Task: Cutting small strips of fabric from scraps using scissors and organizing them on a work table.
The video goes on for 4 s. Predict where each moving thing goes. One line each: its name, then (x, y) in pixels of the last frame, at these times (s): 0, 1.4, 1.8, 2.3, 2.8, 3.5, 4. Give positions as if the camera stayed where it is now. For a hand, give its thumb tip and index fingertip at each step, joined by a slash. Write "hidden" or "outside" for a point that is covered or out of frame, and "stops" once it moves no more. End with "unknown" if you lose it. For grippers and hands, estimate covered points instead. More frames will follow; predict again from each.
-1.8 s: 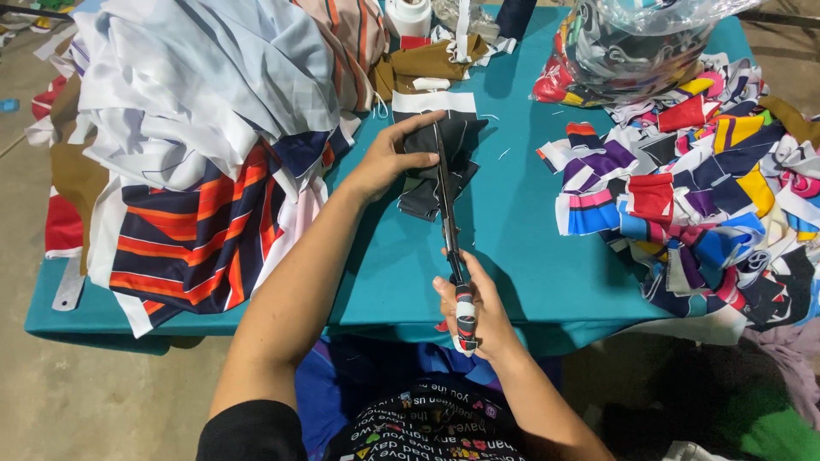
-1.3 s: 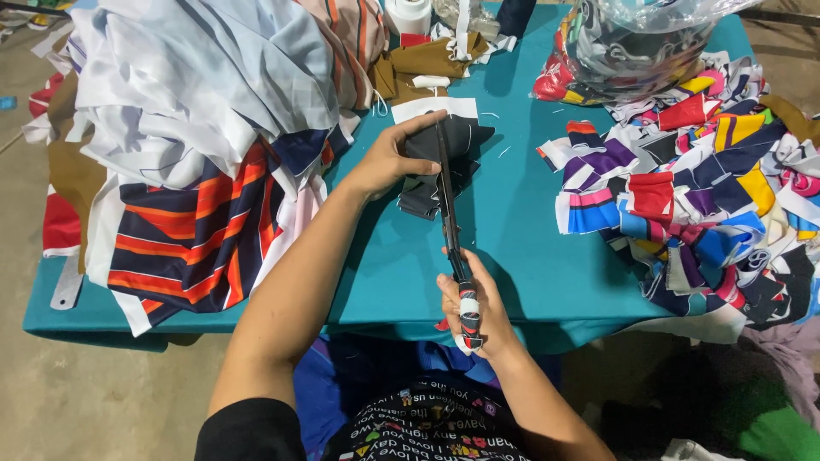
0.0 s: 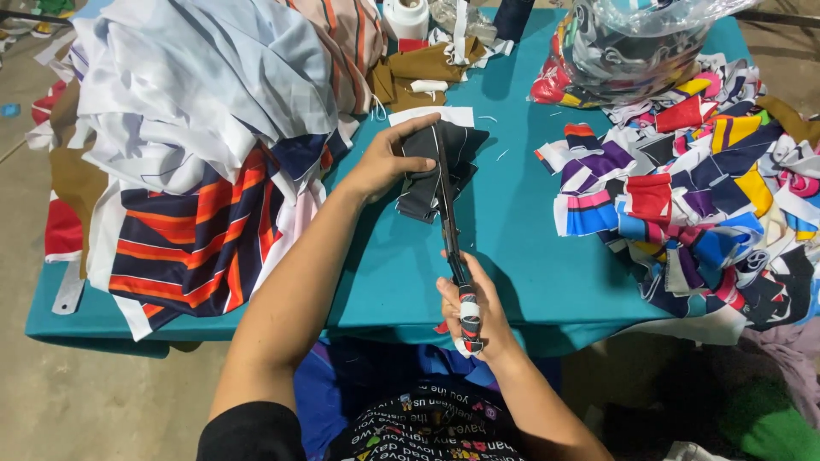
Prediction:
large scissors with fabric-wrapped handles: (452, 236) (451, 234) (450, 234) (447, 233) (535, 191) (453, 113) (542, 81)
black fabric scrap with white stripes: (433, 149) (431, 150) (431, 150) (431, 151) (435, 152) (421, 148) (459, 150)
left hand: (438, 169)/(438, 116) (441, 179)/(442, 115) (439, 183)/(440, 114) (412, 120)/(426, 106) (412, 136)/(427, 110) (395, 125)/(398, 93) (423, 152)/(425, 116)
right hand: (441, 280)/(441, 255) (440, 280)/(440, 256) (434, 283)/(441, 254) (436, 288)/(441, 253) (502, 254)/(541, 205) (463, 165)/(466, 129) (533, 144)/(550, 101)

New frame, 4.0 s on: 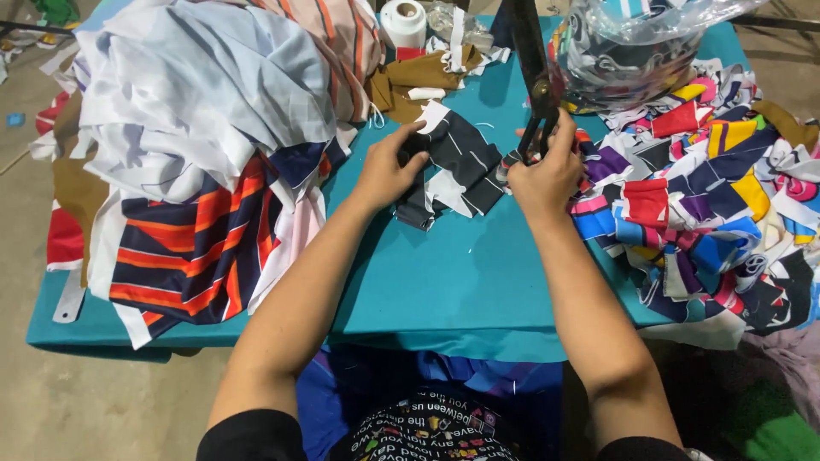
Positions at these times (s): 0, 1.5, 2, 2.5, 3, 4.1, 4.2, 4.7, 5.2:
large scissors with fabric-wrapped handles: (541, 87) (488, 107) (486, 114) (483, 109) (483, 113) (457, 117) (456, 116) (482, 106) (465, 127)
black fabric scrap with white stripes: (459, 156) (449, 158) (450, 161) (455, 162) (458, 167) (445, 173) stops
left hand: (423, 158)/(425, 123) (434, 98)/(424, 81) (431, 152)/(402, 161) (435, 143)/(420, 128) (424, 160)/(452, 132) (430, 159)/(446, 151) (431, 154)/(447, 150) (417, 152)/(443, 149) (400, 148)/(425, 138)
right hand: (533, 150)/(549, 108) (469, 161)/(495, 125) (471, 163)/(494, 130) (472, 163)/(494, 128) (499, 179)/(503, 127) (445, 185)/(460, 139) (446, 184)/(459, 139) (463, 172)/(472, 130) (485, 160)/(452, 142)

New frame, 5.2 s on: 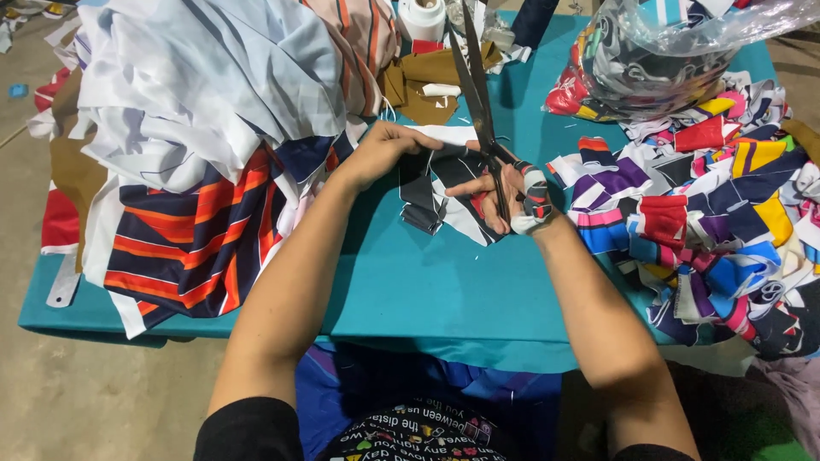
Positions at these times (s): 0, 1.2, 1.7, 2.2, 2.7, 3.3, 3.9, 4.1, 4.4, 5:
large scissors with fabric-wrapped handles: (484, 131) (494, 177) (465, 170) (440, 172) (432, 173) stops
black fabric scrap with white stripes: (459, 172) (428, 158) (425, 159) (422, 155) (426, 153) (426, 153) (428, 149) stops
left hand: (414, 148)/(441, 138) (390, 110)/(381, 69) (404, 125)/(393, 75) (404, 133)/(389, 70) (402, 137)/(385, 64) (386, 89)/(387, 112) (381, 89)/(391, 94) (379, 89)/(383, 93) (367, 87)/(381, 95) (382, 89)/(392, 96)
right hand: (503, 166)/(469, 145) (560, 185)/(494, 197) (515, 191)/(459, 192) (489, 197)/(435, 198) (460, 205)/(427, 196) (455, 213)/(428, 198) (446, 214)/(424, 195) (443, 215)/(424, 191) (448, 212)/(425, 197) (447, 216)/(425, 198)

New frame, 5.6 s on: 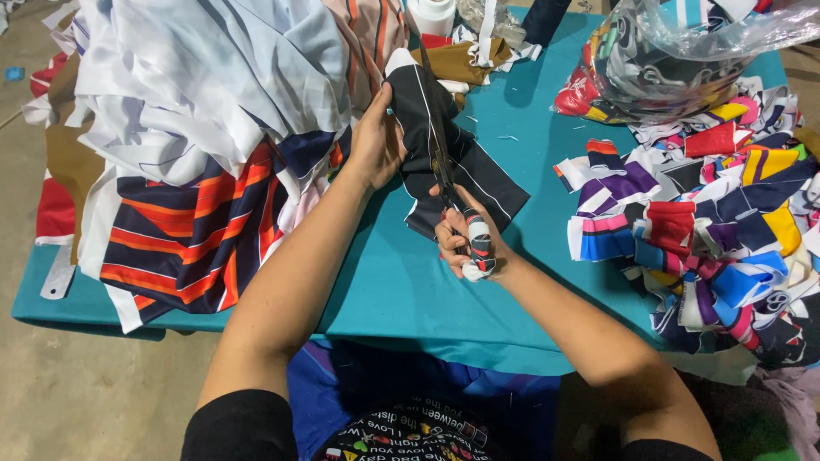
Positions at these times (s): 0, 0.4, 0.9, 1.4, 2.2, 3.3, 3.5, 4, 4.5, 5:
left hand: (390, 84)/(409, 80) (388, 83)/(406, 80) (389, 80)/(397, 82) (393, 84)/(404, 80) (395, 85)/(405, 85) (394, 86)/(407, 79) (394, 86)/(405, 80) (395, 86)/(404, 86) (397, 89)/(403, 93) (401, 93)/(400, 103)
right hand: (447, 211)/(431, 197) (438, 211)/(429, 195) (433, 215)/(428, 196) (435, 218)/(429, 201) (433, 216)/(429, 200) stops

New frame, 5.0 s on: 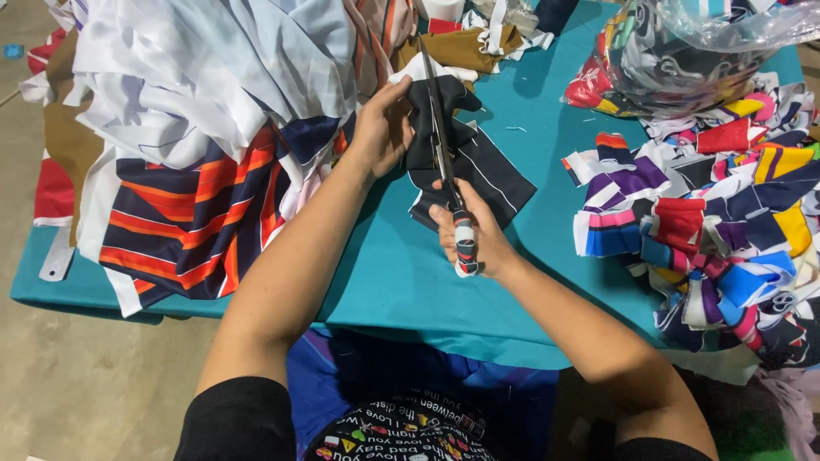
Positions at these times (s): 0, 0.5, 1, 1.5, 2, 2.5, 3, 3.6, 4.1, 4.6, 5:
large scissors with fabric-wrapped handles: (443, 159) (444, 162) (448, 159) (447, 159) (450, 159) (446, 159) (468, 134) (483, 143) (440, 149) (475, 156) (475, 156)
black fabric scrap with white stripes: (443, 138) (443, 144) (445, 141) (444, 143) (445, 143) (444, 143) (445, 156) (460, 171) (442, 175) (459, 173) (467, 172)
left hand: (410, 79)/(407, 90) (406, 78)/(408, 77) (411, 83)/(418, 81) (412, 78)/(415, 81) (408, 77)/(416, 78) (411, 79)/(420, 76) (434, 108)/(419, 118) (450, 142)/(435, 137) (453, 134)/(437, 129) (520, 173)/(511, 160) (649, 382)/(631, 367)
right hand: (434, 208)/(432, 192) (435, 207)/(431, 193) (438, 206)/(435, 192) (440, 202)/(436, 190) (441, 204)/(435, 190) (433, 208)/(432, 189) (446, 185)/(461, 141) (499, 200)/(503, 153) (487, 172)/(491, 126) (429, 151)/(427, 140) (403, 142)/(410, 148)

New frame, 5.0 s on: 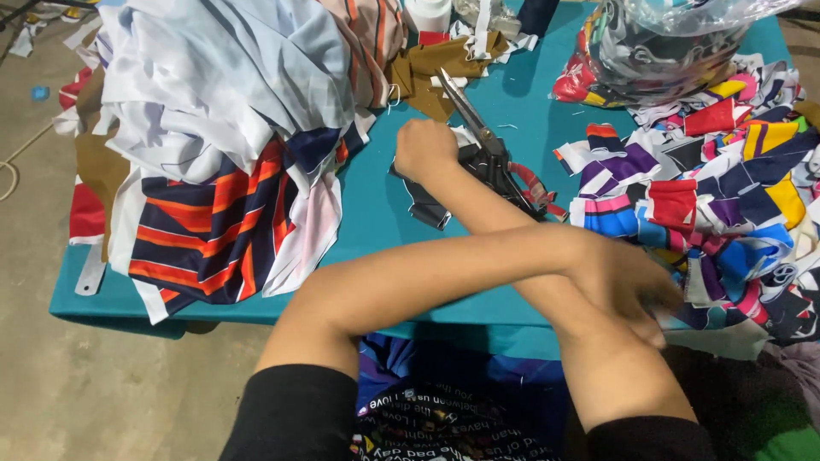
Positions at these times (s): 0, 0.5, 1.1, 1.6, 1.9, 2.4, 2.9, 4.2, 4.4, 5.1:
black fabric scrap with white stripes: (471, 166) (424, 167) (439, 194) stops
small black fabric strips: hidden hidden (439, 189) (428, 180) (426, 171) (451, 139) (477, 143) (450, 165) (446, 162) (466, 156)
left hand: (662, 348)/(645, 338) (568, 224)/(560, 212) (460, 161)/(446, 185) (440, 154)/(423, 128) (425, 132)/(434, 111) (421, 128)/(429, 106) (439, 145)/(427, 152) (437, 149)/(430, 176) (426, 140)/(422, 167) (426, 155)/(428, 123)
right hand: (409, 145)/(416, 152) (419, 155)/(419, 151) (541, 161)/(551, 166) (507, 141)/(498, 112) (490, 144)/(468, 112) (465, 146)/(455, 148) (482, 147)/(472, 130) (441, 167)/(436, 155) (437, 170)/(440, 171) (473, 144)/(458, 146)

